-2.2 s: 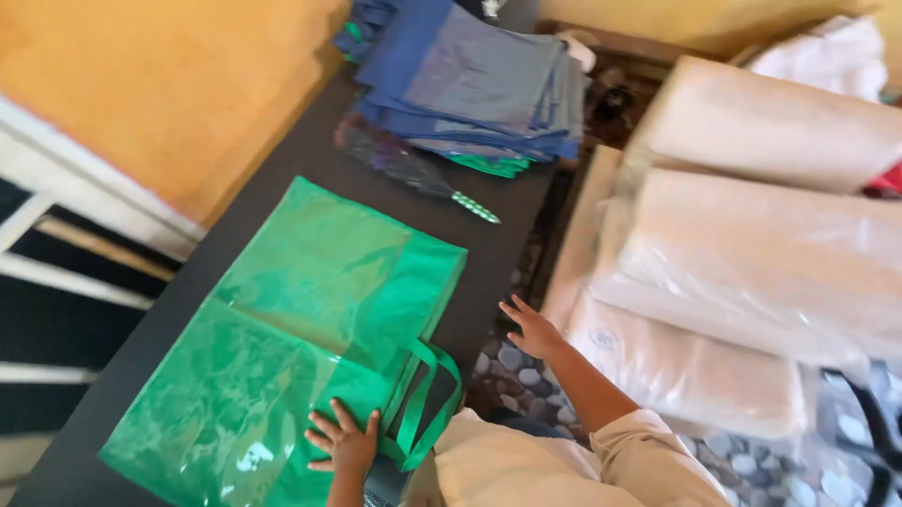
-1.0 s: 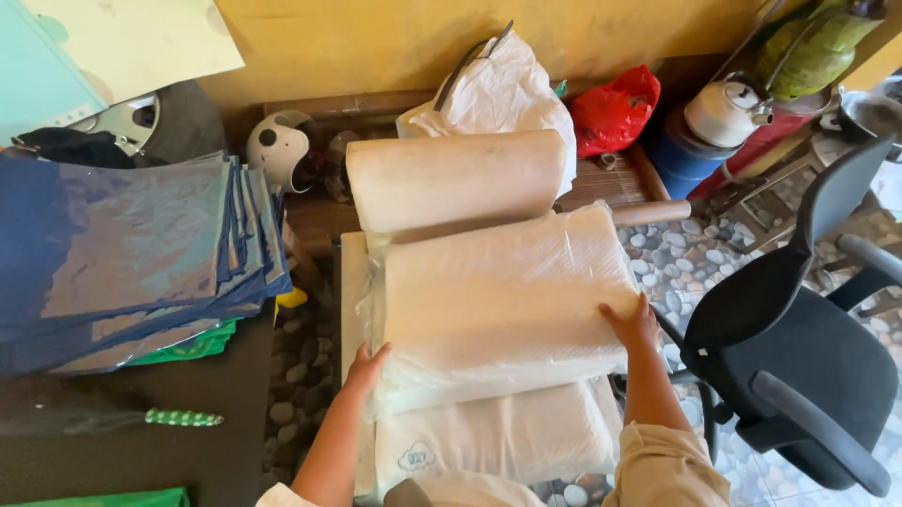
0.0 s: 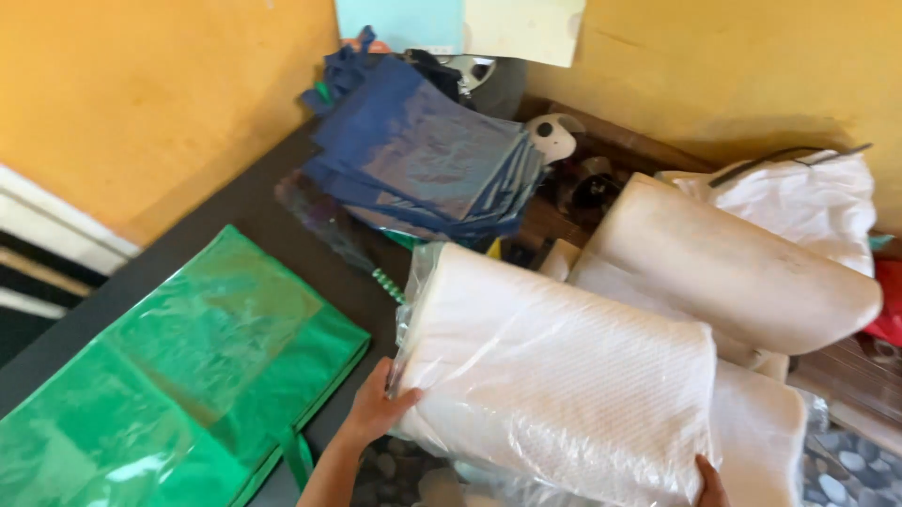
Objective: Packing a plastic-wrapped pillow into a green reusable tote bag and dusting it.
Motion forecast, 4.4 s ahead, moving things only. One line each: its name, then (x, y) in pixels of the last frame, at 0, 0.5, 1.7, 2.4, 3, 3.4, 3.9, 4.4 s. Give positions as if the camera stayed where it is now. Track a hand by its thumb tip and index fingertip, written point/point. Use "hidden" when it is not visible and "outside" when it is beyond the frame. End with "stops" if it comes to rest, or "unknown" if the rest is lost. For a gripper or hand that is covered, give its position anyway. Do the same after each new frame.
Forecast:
plastic-wrapped white pillow: (557, 377) (169, 392) (107, 452) stops
feather duster with green handle: (335, 232) (335, 232) (335, 232) (62, 338) (26, 399) outside outside outside
left hand: (420, 394)/(399, 379) outside outside outside outside outside outside outside

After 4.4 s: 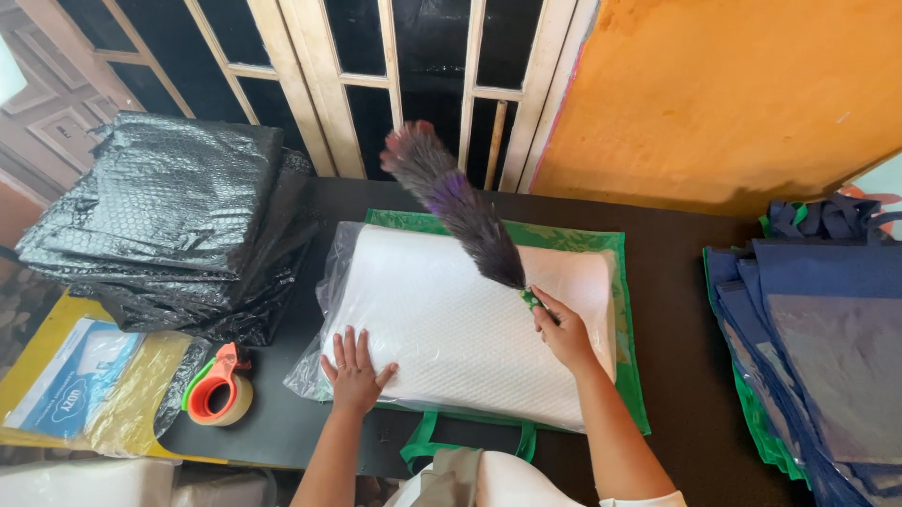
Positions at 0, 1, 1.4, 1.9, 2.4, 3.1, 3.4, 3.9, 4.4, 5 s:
feather duster with green handle: (465, 214) (464, 347) (563, 256) (520, 282) (548, 379) (550, 365) (677, 308) (585, 315) (663, 339) (668, 334)
left hand: (396, 363)/(364, 332) (392, 363)/(357, 331) (392, 361)/(360, 328) (432, 356)/(408, 326) (445, 369)/(427, 329) (446, 371)/(426, 330) (448, 371)/(428, 332) (447, 372)/(427, 332) (330, 348)/(309, 341) (278, 358)/(298, 360)
right hand: (537, 311)/(534, 289) (585, 381)/(566, 366) (610, 343)/(608, 321) (602, 355)/(598, 338) (674, 432)/(654, 414) (669, 429)/(653, 409) (698, 398)/(699, 377) (656, 410)/(651, 393) (668, 419)/(674, 408) (657, 389)/(641, 385)

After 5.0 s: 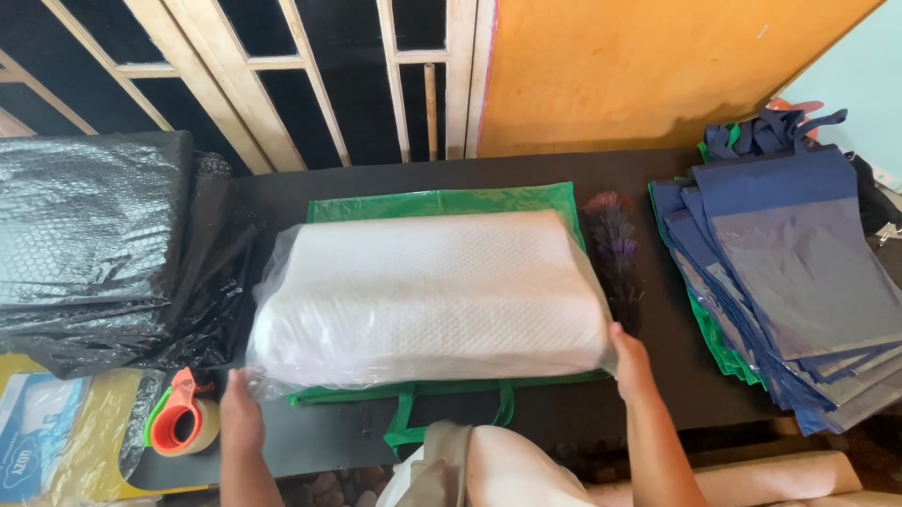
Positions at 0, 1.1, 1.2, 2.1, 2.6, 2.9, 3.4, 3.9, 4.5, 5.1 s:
plastic-wrapped white pillow: (427, 299) (448, 295) stops
feather duster with green handle: (617, 268) (617, 268) (617, 268) (375, 350) (341, 298) (373, 311) (358, 353) (416, 265) (488, 222) (511, 225)
left hand: (232, 371)/(256, 369) (357, 345)/(328, 319) (357, 345)/(328, 319) (332, 357)/(299, 352) (334, 359)/(308, 355) (332, 358)/(301, 350) (336, 360)/(313, 360) (329, 360)/(300, 351) (361, 340)/(333, 318) (390, 339)/(359, 315)
right hand: (616, 327)/(602, 326) (627, 354)/(651, 350) (618, 380)/(644, 377) (490, 336)/(483, 327) (478, 313)/(470, 304) (490, 314)/(481, 308) (489, 328)/(477, 326) (543, 307)/(532, 298) (584, 297)/(579, 285) (592, 298)/(587, 285)

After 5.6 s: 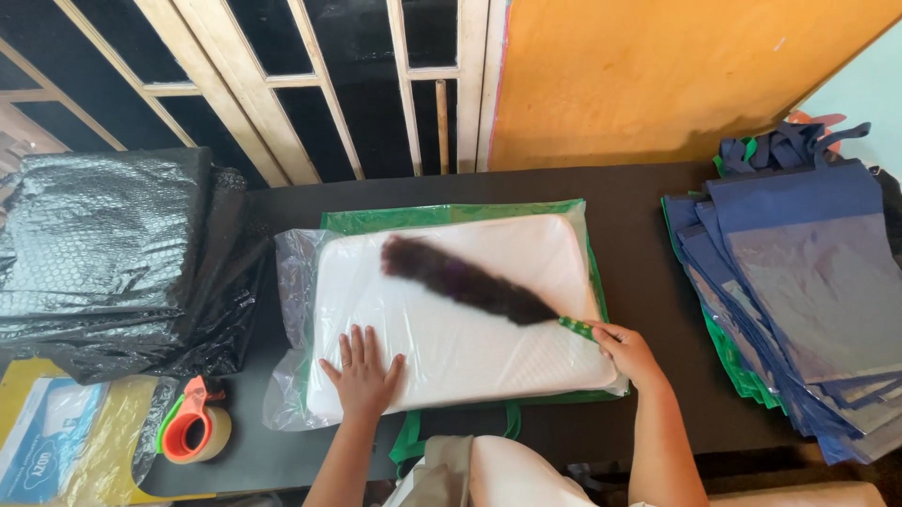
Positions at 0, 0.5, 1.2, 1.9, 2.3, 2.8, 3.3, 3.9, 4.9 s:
plastic-wrapped white pillow: (458, 313) (458, 313) (458, 313) (458, 313) (458, 313) (458, 313) (458, 313) (455, 326) (486, 346)
feather duster with green handle: (479, 286) (506, 344) (532, 309) (549, 282) (593, 289) (785, 244) (730, 285) stops
left hand: (399, 353)/(370, 329) (399, 357)/(367, 327) (399, 358)/(367, 329) (398, 358)/(366, 330) (398, 359)/(367, 330) (398, 358)/(367, 329) (371, 349)/(339, 330) (341, 349)/(324, 353) (354, 363)/(329, 337)
right hand: (595, 328)/(589, 321) (648, 362)/(629, 356) (675, 369)/(654, 358) (694, 362)/(674, 347) (700, 363)/(689, 358) (764, 362)/(781, 349) (668, 358)/(701, 354) (575, 320)/(597, 308) (587, 403)/(582, 392)

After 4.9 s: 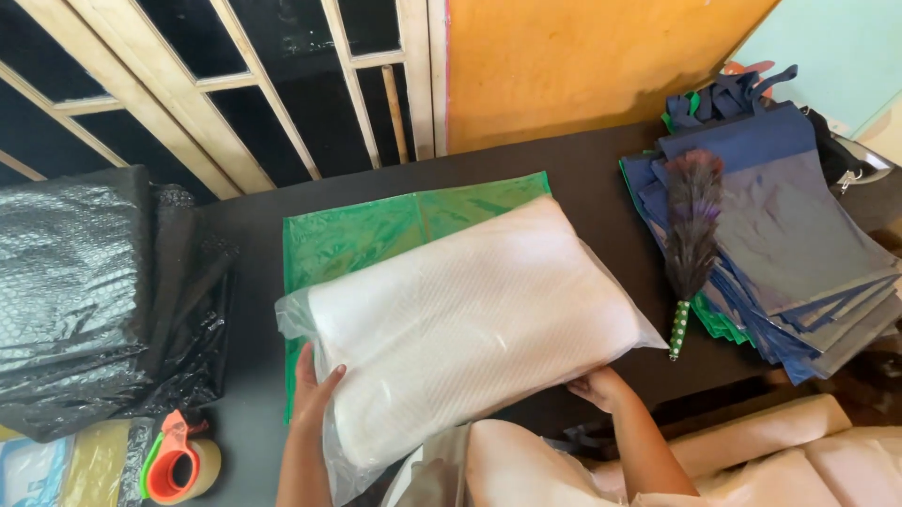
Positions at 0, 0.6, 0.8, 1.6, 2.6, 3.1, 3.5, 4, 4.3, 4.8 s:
plastic-wrapped white pillow: (472, 331) (462, 332) (472, 326) (533, 325) (591, 297) (542, 346) (572, 355) (573, 357) (575, 358) (546, 352)
green tote bag with clear window: (402, 228) (402, 228) (402, 228) (402, 228) (332, 233) (355, 235) (362, 225) (368, 224) (361, 230) (356, 229)
left hand: (341, 369)/(311, 347) (347, 372)/(334, 370) (368, 376)/(370, 369) (411, 401)/(417, 377) (355, 307)/(350, 286) (387, 278)/(389, 294) (379, 263)/(401, 262) (430, 309)/(428, 294) (428, 309)/(419, 292) (414, 243)/(413, 241)
right hand: (576, 370)/(569, 360) (453, 405)/(463, 353) (374, 404)/(377, 352) (434, 339)/(427, 346) (695, 318)/(655, 340) (487, 396)/(487, 412) (496, 397)/(510, 414) (489, 356)/(520, 348) (508, 360)/(513, 360) (487, 380)/(491, 379)

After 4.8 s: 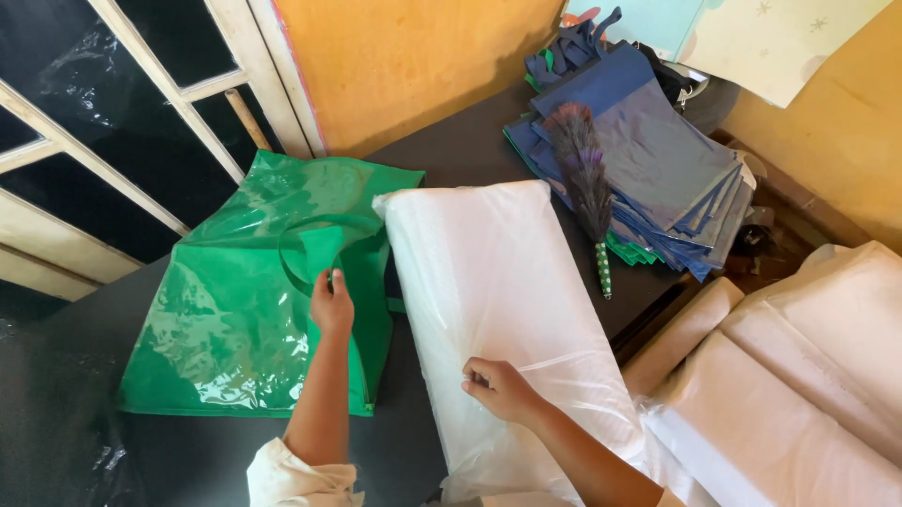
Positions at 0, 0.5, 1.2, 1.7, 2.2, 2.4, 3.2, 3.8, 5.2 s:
plastic-wrapped white pillow: (510, 338) (505, 347) (474, 353) (455, 358) (452, 338) (449, 324) (420, 292) (408, 285) (416, 273)
green tote bag with clear window: (268, 289) (254, 306) (236, 325) (220, 305) (190, 346) (205, 328) (222, 304) (217, 306) (234, 282)
left hand: (336, 272)/(333, 271) (279, 251)/(281, 253) (319, 267)/(317, 244) (287, 243)/(243, 208) (323, 333)/(333, 321) (322, 384)/(322, 369) (339, 431)/(326, 431) (339, 430)/(331, 421) (338, 419)/(322, 421)
right hand: (464, 388)/(467, 386) (455, 389)/(457, 385) (459, 399)/(463, 392) (451, 422)/(445, 421) (409, 343)/(415, 343) (391, 343)/(393, 340) (375, 430)/(348, 438) (358, 383)/(330, 385) (351, 399)/(333, 391)

